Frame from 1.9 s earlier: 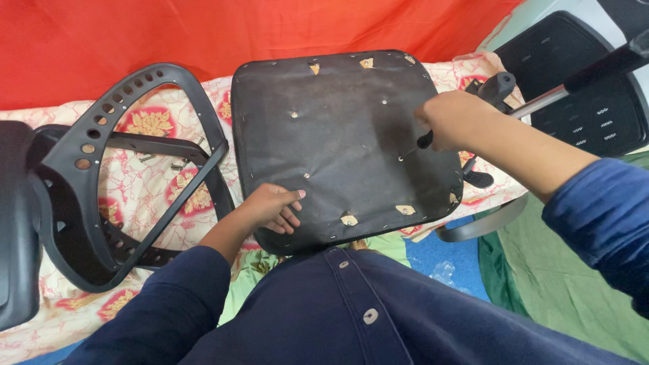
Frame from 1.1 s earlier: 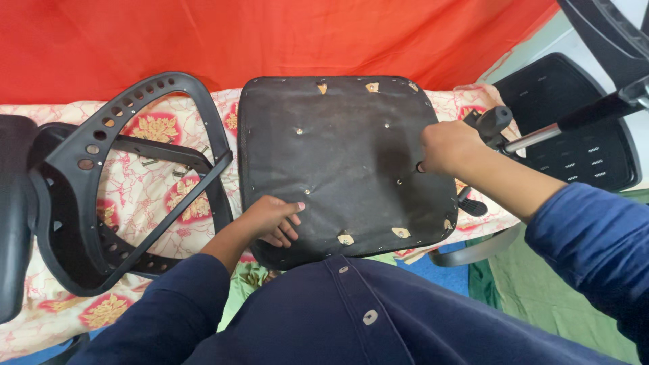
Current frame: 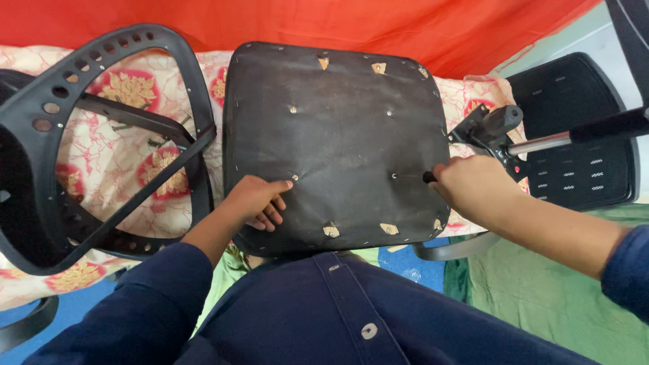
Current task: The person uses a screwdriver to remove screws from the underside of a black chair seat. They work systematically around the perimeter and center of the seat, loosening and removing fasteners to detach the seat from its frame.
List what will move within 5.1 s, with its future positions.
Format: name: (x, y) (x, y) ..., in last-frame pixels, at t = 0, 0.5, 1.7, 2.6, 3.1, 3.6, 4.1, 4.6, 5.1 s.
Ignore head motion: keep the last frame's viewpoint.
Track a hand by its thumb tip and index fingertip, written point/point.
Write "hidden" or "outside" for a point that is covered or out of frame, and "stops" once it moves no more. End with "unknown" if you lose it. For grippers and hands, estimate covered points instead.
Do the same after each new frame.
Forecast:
black-handled screwdriver: (429, 177) (432, 160) (419, 164) (424, 171) (427, 164) (414, 166) (336, 173) (323, 180) (318, 176)
right hand: (434, 190)/(447, 183) (442, 172)/(460, 165) (422, 172)/(429, 152) (431, 179)/(434, 166) (429, 170)/(441, 162) (421, 167)/(426, 158) (344, 177)/(341, 166) (332, 182)/(330, 173) (328, 178)/(328, 173)

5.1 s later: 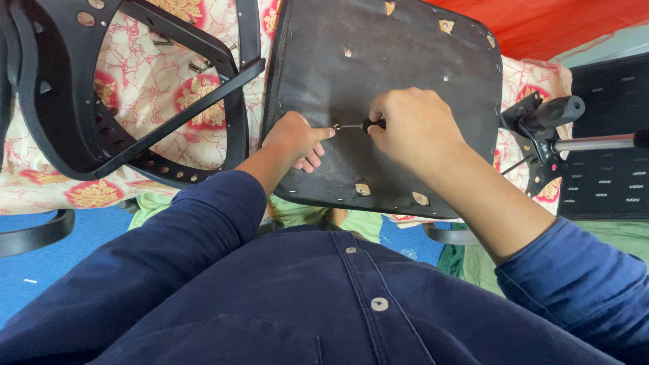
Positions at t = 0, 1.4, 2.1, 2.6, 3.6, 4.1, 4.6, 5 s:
black-handled screwdriver: (367, 125) (371, 107) (398, 97) (416, 91) (412, 94) (433, 99) (419, 94) (415, 106)
left hand: (333, 132)/(317, 154) (323, 111)/(314, 130) (434, 48)/(405, 73) (435, 35)/(430, 68) (418, 19)/(406, 68) (444, 37)/(433, 80) (439, 29)/(425, 74) (415, 44)/(410, 77)
right hand: (377, 129)/(377, 124) (348, 13)/(351, 8) (489, 104)/(479, 85) (495, 167)/(517, 145) (501, 161)/(525, 142) (499, 162)/(523, 144) (499, 163)/(521, 145) (499, 166)/(519, 149)

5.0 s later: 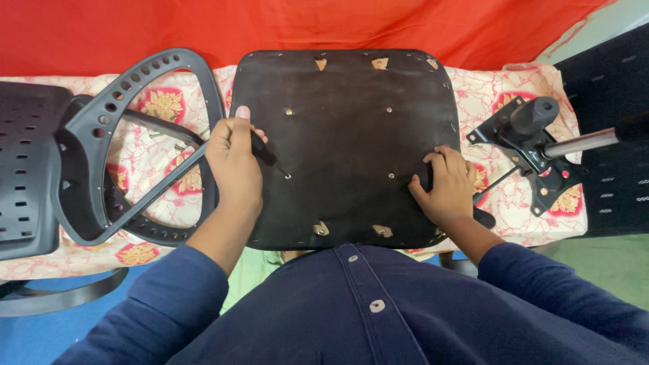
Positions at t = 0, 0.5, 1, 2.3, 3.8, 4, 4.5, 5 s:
black-handled screwdriver: (267, 155) (277, 155) hidden (266, 91) (277, 87) (279, 88) (281, 77) (277, 82)
left hand: (241, 111)/(254, 134) (258, 112)/(277, 145) (290, 120)/(290, 146) (244, 13)/(249, 57) (263, 5)/(265, 53) (266, 4)/(268, 51) (277, 0)/(276, 41) (273, 4)/(262, 37)

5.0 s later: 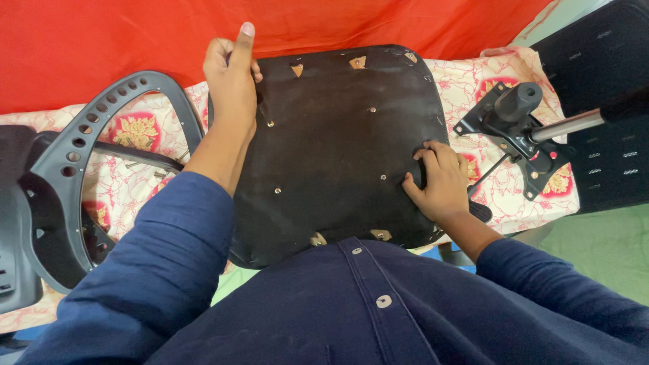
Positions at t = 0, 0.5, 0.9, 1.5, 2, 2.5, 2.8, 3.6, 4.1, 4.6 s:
left hand: (245, 27)/(239, 59) (226, 33)/(256, 57) (238, 28)/(246, 58) (226, 28)/(231, 57) (228, 24)/(245, 55) (231, 17)/(260, 59) (238, 27)/(238, 53) (215, 29)/(242, 63) (220, 30)/(236, 60) (209, 29)/(226, 58)

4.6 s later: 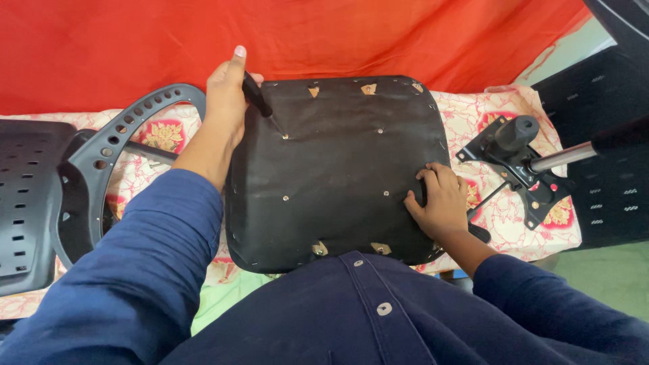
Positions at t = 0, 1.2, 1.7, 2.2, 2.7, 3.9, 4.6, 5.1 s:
black-handled screwdriver: (265, 108) (285, 106) (294, 104) (292, 106) (275, 103) (267, 114) (272, 116) (276, 113)
left hand: (236, 49)/(248, 74) (282, 41)/(291, 76) (313, 44)/(304, 69) (304, 44)/(308, 80) (252, 38)/(273, 74) (249, 59)/(259, 77) (250, 59)/(264, 85) (267, 56)/(282, 84)

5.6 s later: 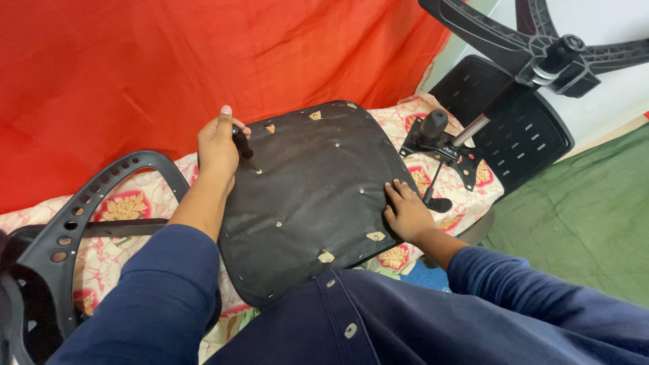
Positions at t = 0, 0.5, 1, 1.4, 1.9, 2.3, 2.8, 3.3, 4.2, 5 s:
black-handled screwdriver: (246, 152) (265, 141) (258, 145) (257, 142) (244, 153) (256, 147) (249, 150) (243, 153) (247, 153) (240, 154)
left hand: (226, 108)/(242, 129) (254, 96)/(268, 124) (241, 97)/(256, 124) (242, 95)/(250, 122) (209, 105)/(222, 126) (237, 108)/(257, 134) (254, 108)/(255, 131) (215, 100)/(226, 121) (215, 100)/(235, 122) (195, 101)/(219, 120)
right hand: (387, 209)/(388, 184) (393, 214)/(396, 187) (390, 191)/(396, 185) stops

